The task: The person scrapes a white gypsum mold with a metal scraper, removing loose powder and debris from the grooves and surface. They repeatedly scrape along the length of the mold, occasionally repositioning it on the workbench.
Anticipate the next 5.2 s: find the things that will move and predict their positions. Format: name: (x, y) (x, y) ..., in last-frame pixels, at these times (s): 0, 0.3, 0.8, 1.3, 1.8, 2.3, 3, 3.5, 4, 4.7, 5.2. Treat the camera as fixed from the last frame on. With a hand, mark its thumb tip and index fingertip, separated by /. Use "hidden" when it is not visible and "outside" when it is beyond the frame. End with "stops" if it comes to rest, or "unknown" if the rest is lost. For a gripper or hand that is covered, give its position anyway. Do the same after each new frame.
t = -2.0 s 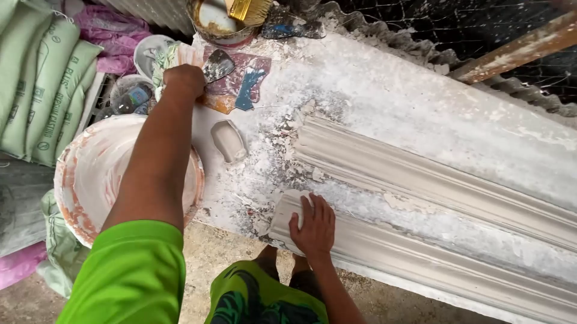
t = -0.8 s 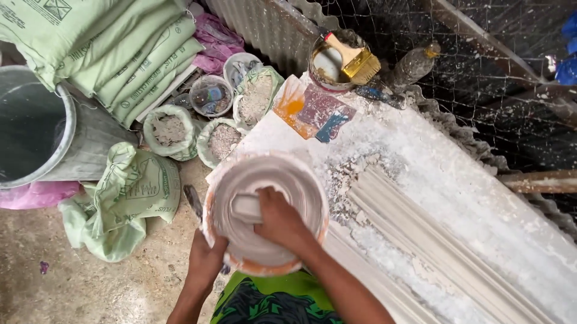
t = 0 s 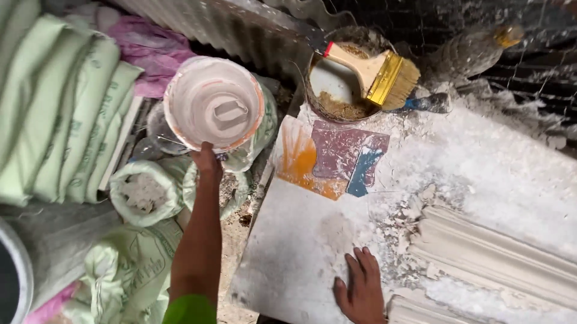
metal scraper: (219, 157) (227, 159) (214, 176) (227, 218) (244, 276) outside outside outside outside outside outside
plaster-coated orange basin: (214, 104) (225, 110) (222, 117) stops
left hand: (210, 143)/(201, 143) (219, 134)/(217, 140) (194, 158)/(201, 159) (244, 281)/(242, 259) (238, 273)/(245, 266) outside outside outside outside outside outside
right hand: (339, 280)/(349, 257) (341, 276)/(347, 256) (340, 275)/(346, 254) outside/(379, 309) outside/(375, 316) outside outside outside outside/(364, 312) outside/(369, 311) outside/(370, 321)

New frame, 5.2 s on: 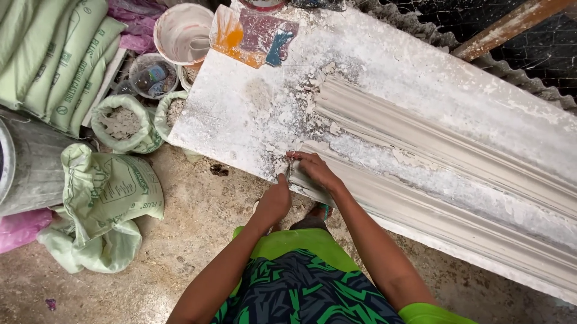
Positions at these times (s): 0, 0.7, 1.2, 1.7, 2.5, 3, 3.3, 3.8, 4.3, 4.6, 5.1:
metal scraper: (288, 170) (292, 177) (295, 161) (291, 168) hidden hidden (297, 136) (369, 169) (373, 179) (370, 173) (374, 161)
long gypsum-filled cornice mold: (433, 221) (433, 221) (433, 221) (433, 221) (433, 221) (433, 221) (433, 221) (433, 221) (433, 221) (420, 214) (441, 214)
left hand: (285, 193)/(281, 179) (279, 196)/(283, 184) (288, 184)/(289, 175) (274, 193)/(281, 176) (293, 174)/(291, 169) (290, 167)/(289, 165) (294, 156)/(292, 141) (370, 173)/(357, 167) (365, 191)/(366, 175) (352, 178)/(352, 174) (368, 180)/(363, 161)
right hand: (297, 164)/(283, 154) (301, 158)/(308, 161) (309, 154)/(306, 148) (311, 160)/(313, 164) (314, 159)/(318, 169) (313, 160)/(318, 171) (325, 156)/(321, 161) (379, 202)/(379, 170) (389, 192)/(376, 180) (382, 180)/(367, 171) (385, 180)/(379, 165)

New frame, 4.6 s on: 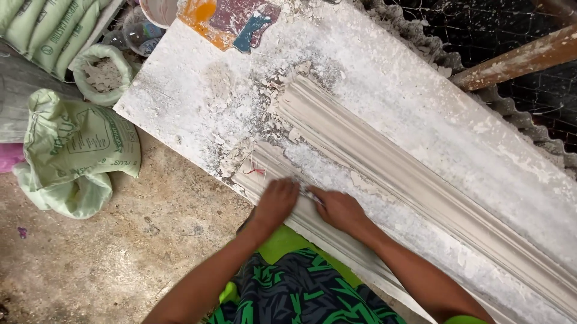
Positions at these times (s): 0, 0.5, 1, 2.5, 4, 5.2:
metal scraper: (307, 193) (313, 183) (302, 188) outside outside outside
long gypsum-filled cornice mold: (361, 245) (373, 254) (391, 255) (391, 255) outside outside
left hand: (294, 192)/(296, 187) (300, 202)/(298, 181) (282, 188)/(292, 182) (504, 323)/(501, 317) outside outside
right hand: (316, 204)/(307, 190) (316, 206)/(319, 188) (356, 250)/(374, 242) outside outside outside

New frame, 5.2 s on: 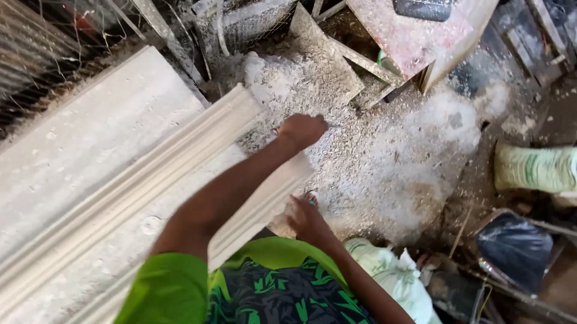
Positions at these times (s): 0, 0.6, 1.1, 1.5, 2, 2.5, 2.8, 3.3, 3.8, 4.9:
metal scraper: (330, 125) (342, 167) (353, 179) (343, 167) (337, 163) (316, 152) (325, 149) (319, 151) (328, 132) (327, 135)
long gypsum-filled cornice mold: (221, 236) (221, 236) (206, 239) (199, 246) (198, 246) (199, 241) (200, 240) (198, 243) (195, 247) (193, 252)
left hand: (308, 132)/(313, 132) (284, 168)/(287, 170) (256, 170)/(248, 163) stops
right hand: (284, 219)/(290, 196) (358, 187)/(351, 173) (359, 186)/(352, 176) (353, 178)/(346, 166) (352, 174)/(345, 165) (325, 159)/(321, 151) (335, 161)/(330, 151) (336, 161)/(331, 156) (336, 153)/(331, 158) (337, 150)/(336, 151)

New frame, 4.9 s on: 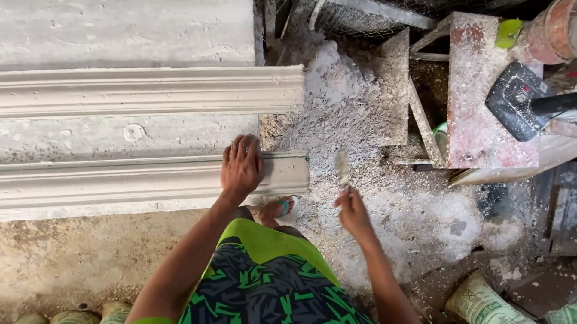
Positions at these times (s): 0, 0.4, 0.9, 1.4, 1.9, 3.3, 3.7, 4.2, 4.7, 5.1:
metal scraper: (343, 171) (329, 134) (327, 121) (339, 107) (317, 84) (313, 117) (170, 238) (98, 308) (243, 263) (255, 278)
long gypsum-filled cornice mold: (153, 182) (146, 182) (146, 182) (146, 182) (146, 182) (146, 182) (146, 182) (146, 182) (103, 166) (117, 172)
left hand: (258, 155)/(258, 141) (242, 69)/(236, 53) (243, 71)/(239, 57) (244, 73)/(240, 57) (244, 73)/(240, 57) (238, 78)/(244, 72) (177, 260)/(191, 254) (116, 321)/(136, 320) (263, 269)/(263, 267) (285, 285)/(264, 283)
right hand: (341, 191)/(339, 189) (335, 151)/(336, 142) (327, 129)/(328, 120) (343, 122)/(345, 115) (323, 98)/(324, 96) (305, 151)/(310, 149) (186, 269)/(188, 260) (164, 274)/(169, 273) (270, 177)/(253, 169) (287, 169)/(269, 160)

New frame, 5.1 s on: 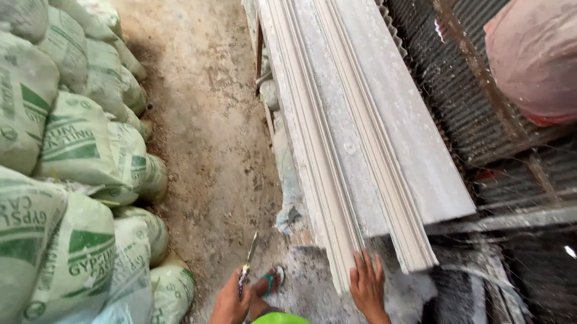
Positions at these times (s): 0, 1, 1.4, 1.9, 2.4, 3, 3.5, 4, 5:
metal scraper: (250, 257) (347, 302) (348, 292) (344, 279) (340, 264) (336, 243) (315, 163) (303, 112) outside
long gypsum-filled cornice mold: (311, 140) (326, 194) (322, 193) (323, 201) (324, 199) (325, 195) (322, 179) (308, 149) (286, 43)
left hand: (247, 289)/(244, 266) outside/(347, 317) outside/(348, 305) (340, 312)/(344, 290) (338, 295)/(341, 275) (332, 272)/(334, 259) (311, 186)/(313, 174) (298, 133)/(299, 121) (266, 13)/(270, 9)
right hand: (353, 269)/(354, 251) (360, 270)/(354, 251) (357, 278)/(354, 253) (347, 293)/(354, 253) (340, 302)/(356, 255) (341, 296)/(356, 253) (336, 270)/(350, 241) (320, 186)/(328, 168) (281, 40)/(283, 33)

